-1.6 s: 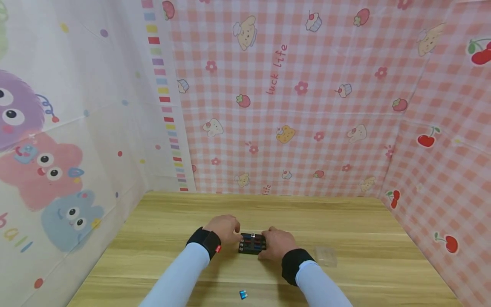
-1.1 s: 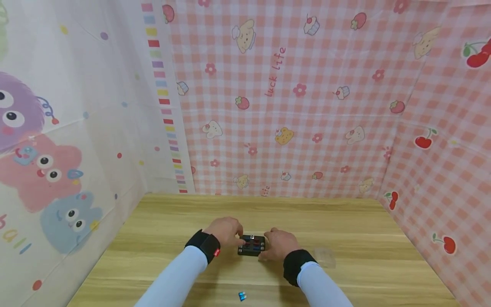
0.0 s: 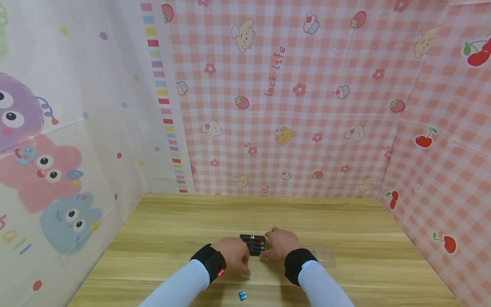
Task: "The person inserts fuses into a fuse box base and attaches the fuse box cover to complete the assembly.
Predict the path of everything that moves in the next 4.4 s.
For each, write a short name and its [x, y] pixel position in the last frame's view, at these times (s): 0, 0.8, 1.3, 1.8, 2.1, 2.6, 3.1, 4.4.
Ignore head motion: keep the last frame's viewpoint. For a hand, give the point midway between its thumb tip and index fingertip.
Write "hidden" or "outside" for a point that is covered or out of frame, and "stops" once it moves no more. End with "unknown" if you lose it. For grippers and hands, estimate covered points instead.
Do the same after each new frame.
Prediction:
small blue blade fuse: [242, 296] hidden hidden [245, 292] [246, 292] [247, 290] [249, 283] hidden
left hand: [245, 266] [243, 281] [243, 280] [244, 282] [244, 282] [245, 281] [247, 276] [244, 255]

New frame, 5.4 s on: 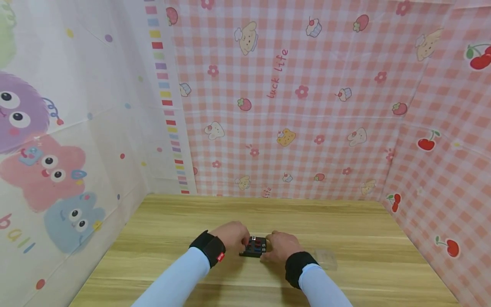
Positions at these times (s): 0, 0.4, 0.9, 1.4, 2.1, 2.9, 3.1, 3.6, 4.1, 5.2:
left hand: [243, 244] [244, 238] [245, 234] [247, 232] [247, 234] [248, 240] stops

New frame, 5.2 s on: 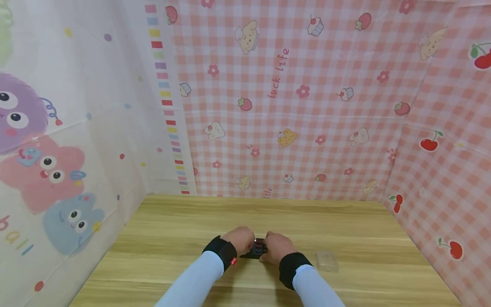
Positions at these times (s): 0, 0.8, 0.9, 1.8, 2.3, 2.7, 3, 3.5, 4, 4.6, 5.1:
left hand: [247, 245] [248, 245] [248, 245] [249, 246] [248, 246] [250, 246] [247, 247] [247, 247] [243, 247] [238, 243] [234, 237]

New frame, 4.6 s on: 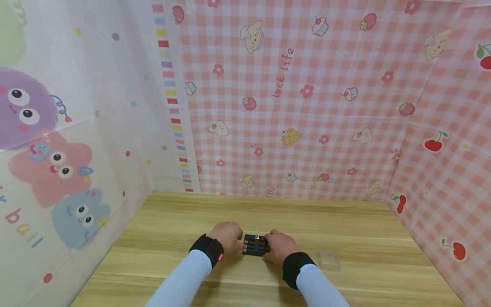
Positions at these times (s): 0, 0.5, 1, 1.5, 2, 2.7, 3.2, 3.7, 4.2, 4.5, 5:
clear plastic fuse box cover: [330, 260] [330, 260] [330, 260] [330, 260] [330, 260] [330, 260] [324, 259] [324, 258] [320, 256] [316, 252] [309, 247]
left hand: [241, 241] [237, 235] [233, 230] [228, 229] [225, 231] [225, 233] [226, 234] [226, 234] [226, 234] stops
right hand: [262, 244] [265, 243] [275, 241] [285, 240] [299, 242] [316, 251] [320, 254] [322, 255] [318, 251] [314, 245] [307, 239]

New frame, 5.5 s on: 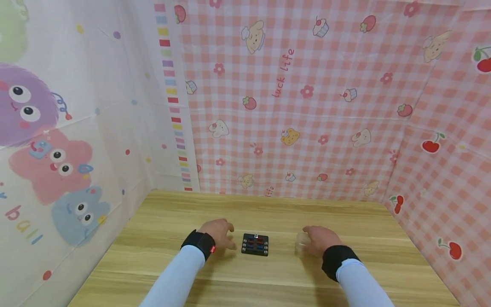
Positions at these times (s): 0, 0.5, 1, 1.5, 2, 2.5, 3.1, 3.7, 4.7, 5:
clear plastic fuse box cover: [303, 243] [293, 242] [282, 240] [271, 238] [264, 239] [260, 239] [256, 239] [253, 241] stops
left hand: [234, 236] [237, 237] [238, 239] [240, 239] [243, 239] [245, 240] [244, 241] stops
right hand: [300, 236] [290, 235] [279, 234] [268, 234] [262, 234] [257, 235] [253, 236] [251, 238] stops

